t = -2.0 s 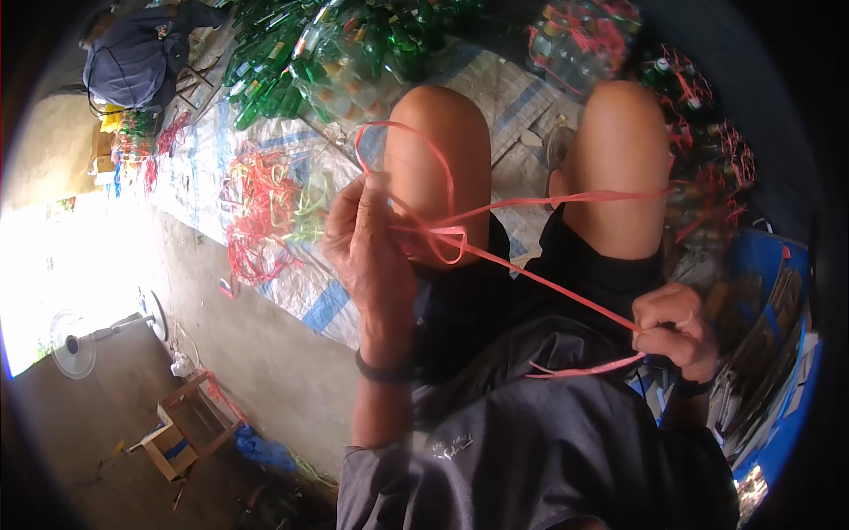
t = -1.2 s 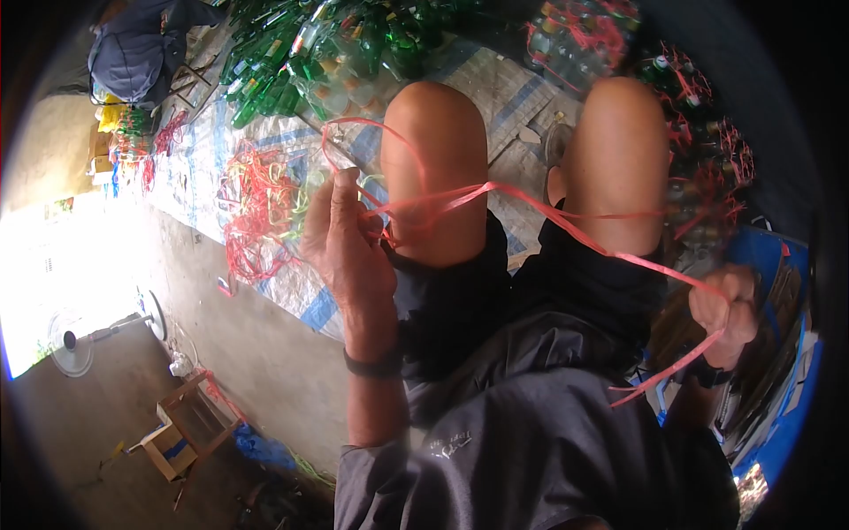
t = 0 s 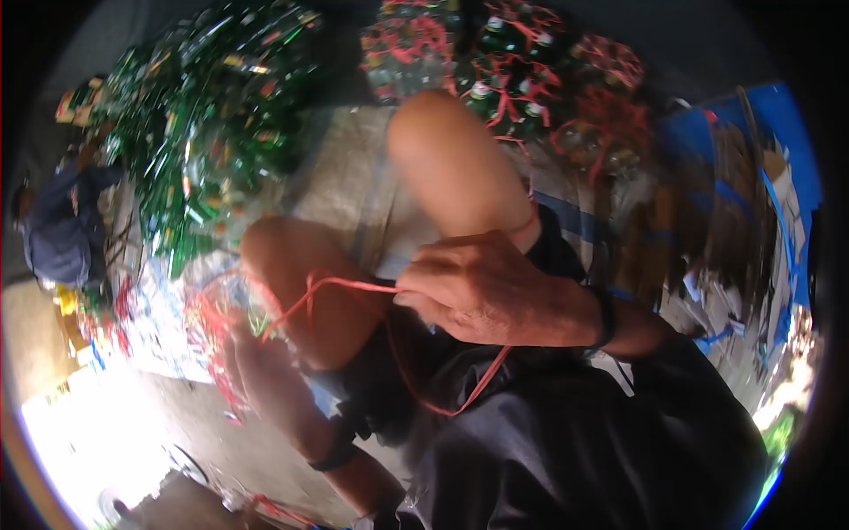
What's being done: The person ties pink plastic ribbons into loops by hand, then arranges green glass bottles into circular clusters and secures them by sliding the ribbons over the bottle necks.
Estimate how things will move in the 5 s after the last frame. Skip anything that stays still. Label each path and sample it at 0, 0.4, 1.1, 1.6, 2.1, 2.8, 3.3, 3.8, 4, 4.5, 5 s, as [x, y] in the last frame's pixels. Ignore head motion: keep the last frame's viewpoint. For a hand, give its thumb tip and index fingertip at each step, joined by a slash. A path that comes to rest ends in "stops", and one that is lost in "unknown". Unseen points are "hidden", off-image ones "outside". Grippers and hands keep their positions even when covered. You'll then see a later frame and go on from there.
pink plastic ribbon: [325, 281] [394, 271] [510, 218] [584, 181] [511, 218] [453, 285] [440, 237] [460, 255] [480, 251] [561, 160] [547, 193]
left hand: [260, 336]/[247, 322] [289, 316]/[300, 325] [332, 319]/[318, 332] [430, 290]/[419, 280] [386, 302]/[384, 288] [424, 305]/[417, 302] [351, 321]/[346, 319] [344, 320]/[340, 315] [394, 305]/[388, 302] [425, 285]/[418, 286] [399, 292]/[394, 293]
right hand: [412, 295]/[424, 290] [505, 208]/[504, 199] [633, 135]/[635, 140] [492, 294]/[479, 252] [584, 169]/[583, 179] [505, 264]/[492, 227] [546, 163]/[544, 171] [610, 162]/[608, 158] [575, 171]/[571, 145] [482, 258]/[478, 252] [619, 152]/[616, 155]

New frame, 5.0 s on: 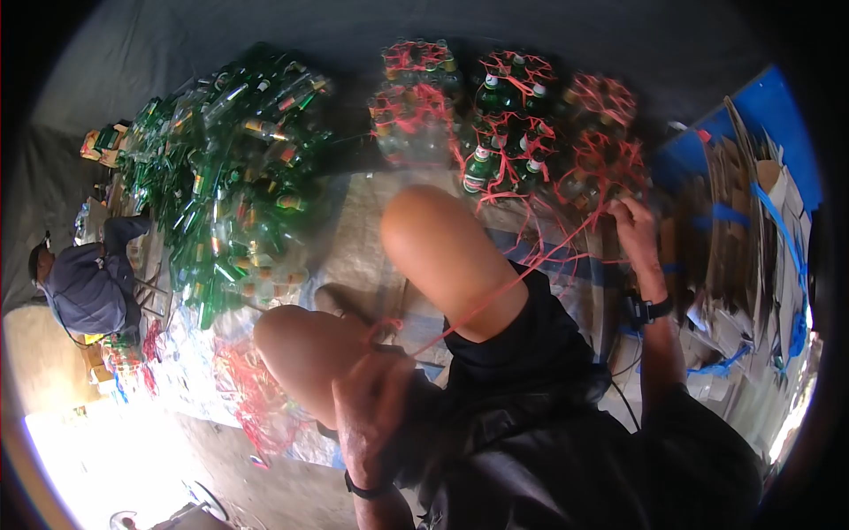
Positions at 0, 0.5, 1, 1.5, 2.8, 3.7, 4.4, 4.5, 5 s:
pink plastic ribbon: [537, 258] [548, 242] [521, 265] [527, 262] [538, 249] [538, 250] [513, 232] stops
left hand: [404, 358]/[401, 358] [451, 353]/[447, 355] [419, 358]/[415, 360] [428, 354]/[424, 357] [443, 354]/[443, 355] [310, 400]/[312, 393] [312, 370]/[309, 370] [315, 368]/[312, 368] [306, 377]/[303, 372]
right hand: [611, 201]/[609, 204] [477, 348]/[462, 319] [556, 241]/[560, 247] [582, 229]/[582, 212] [602, 206]/[601, 212] [578, 232]/[576, 232] [473, 162]/[465, 154] [453, 137]/[442, 129] [439, 103]/[434, 102]

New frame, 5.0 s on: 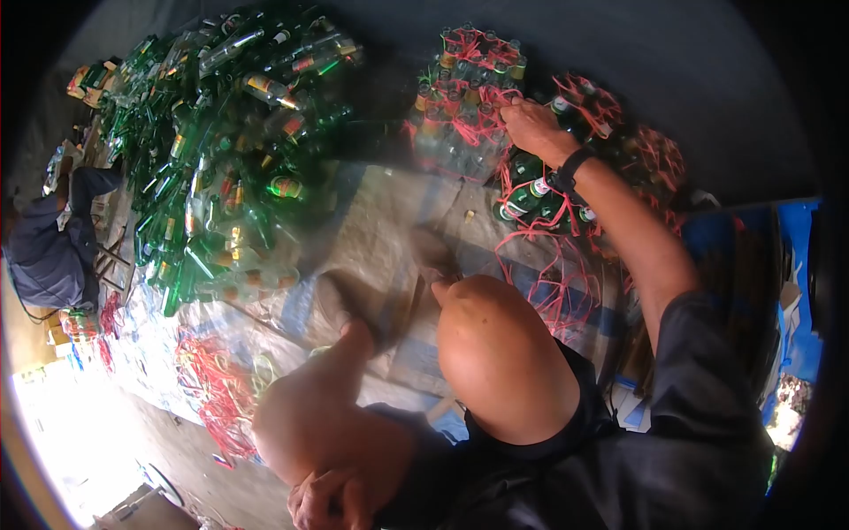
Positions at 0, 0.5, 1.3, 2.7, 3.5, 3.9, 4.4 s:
left hand: [351, 477]/[345, 470] [354, 470]/[351, 467] [354, 470]/[350, 467] [350, 473]/[346, 471] [242, 438]/[258, 448] [259, 317]/[255, 311] [301, 294]/[301, 293]
right hand: [512, 118]/[504, 113] [507, 141]/[508, 138] [501, 107]/[502, 107] [529, 117]/[517, 103] [504, 239]/[497, 232] [470, 242]/[466, 240] [383, 223]/[382, 214]

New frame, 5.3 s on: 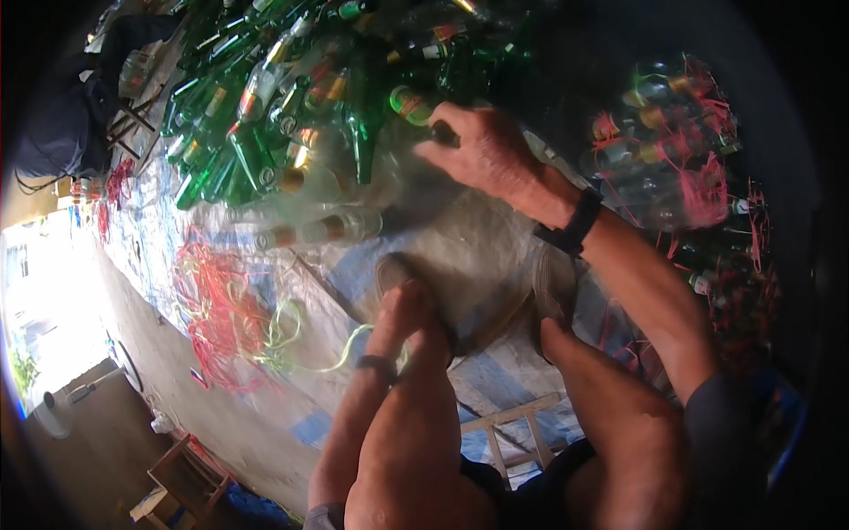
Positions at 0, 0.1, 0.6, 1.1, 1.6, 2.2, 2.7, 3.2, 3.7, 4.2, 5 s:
green glass bottle: [446, 130] [456, 141] [490, 234] [487, 256] [475, 261] [482, 267] stops
green glass bottle: hidden hidden hidden hidden hidden hidden [457, 77] [457, 77] [470, 85] [534, 198] [530, 247]
right hand: [424, 142]/[437, 121] [442, 149]/[459, 128] [488, 237]/[500, 219] [488, 267]/[493, 247] [471, 276]/[483, 259] [477, 288]/[480, 259] [485, 293]/[481, 249] [472, 91]/[481, 57] [471, 66]/[490, 55] [548, 185]/[563, 174] [535, 256]/[544, 238]

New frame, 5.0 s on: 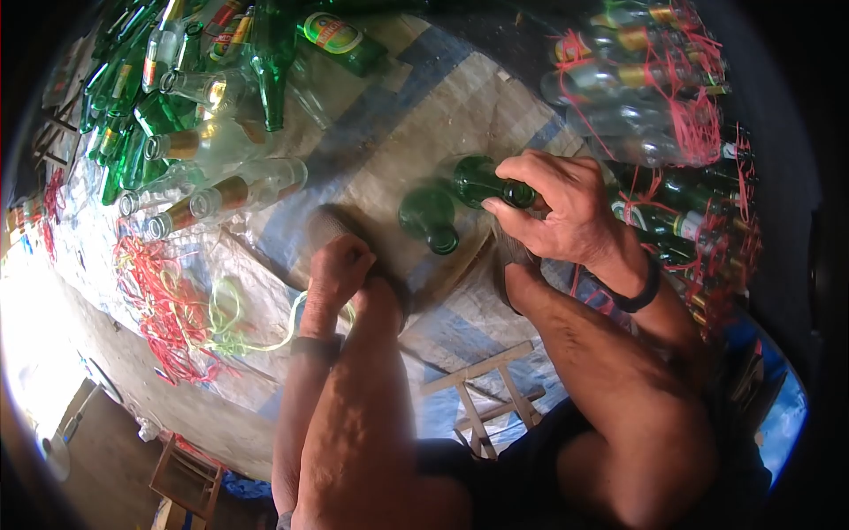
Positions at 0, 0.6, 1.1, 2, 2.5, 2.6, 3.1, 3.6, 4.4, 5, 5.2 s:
green glass bottle: hidden hidden hidden outside [535, 88] [536, 114] [533, 152] stops
left hand: [370, 252]/[364, 249] [369, 251]/[364, 248] [369, 250]/[363, 247] [367, 252]/[365, 250] [368, 253]/[364, 248] [368, 254]/[364, 248] [367, 251]/[364, 245] [368, 251]/[364, 246] [367, 252]/[365, 247] [345, 158]/[320, 121] [331, 142]/[290, 100]
right hand: [496, 197]/[507, 172] [494, 207]/[499, 179] [522, 236]/[515, 142] outside [574, 64]/[588, 54] [575, 97]/[590, 85] [562, 154]/[578, 139] [554, 155]/[570, 140] [547, 166]/[563, 125] [624, 132]/[603, 126] [619, 134]/[601, 132]

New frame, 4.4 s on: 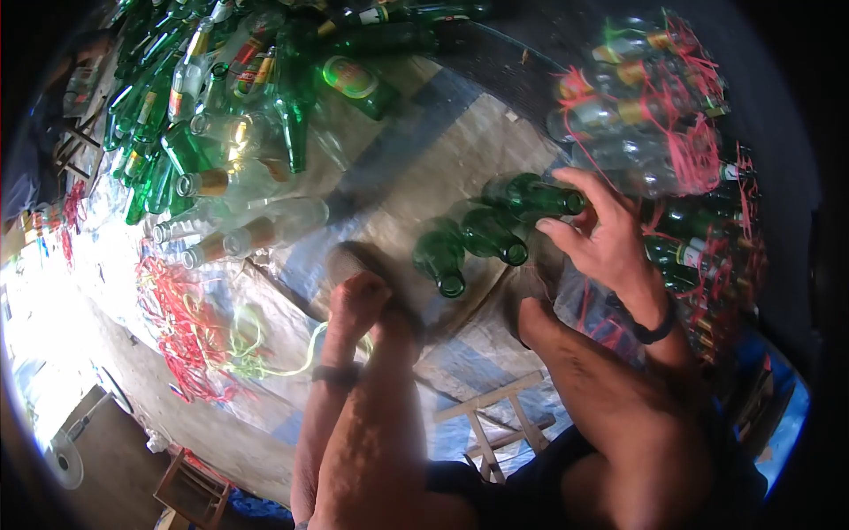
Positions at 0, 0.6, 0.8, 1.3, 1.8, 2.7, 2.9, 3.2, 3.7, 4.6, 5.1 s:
green glass bottle: [292, 111] [292, 111] [292, 111] [292, 111] [296, 91] [354, 73] [387, 79] [411, 126] [404, 144] [398, 207] [398, 204]
left hand: [384, 287]/[382, 283] [364, 202]/[341, 167] [351, 186]/[313, 146] [333, 168]/[293, 153] [304, 144]/[305, 148] [316, 130]/[324, 141] [346, 127]/[338, 132] [399, 128]/[387, 122] [382, 162]/[366, 138] [393, 221]/[378, 199] [400, 224]/[389, 200]
right hand: [546, 212]/[561, 173] [619, 173]/[600, 168] [615, 175]/[599, 174] [605, 167]/[595, 169] [589, 156]/[585, 155] [536, 102]/[534, 86] [492, 99]/[480, 67] [459, 127]/[425, 89] [476, 118]/[461, 95] [485, 120]/[478, 109] [468, 115]/[462, 106]

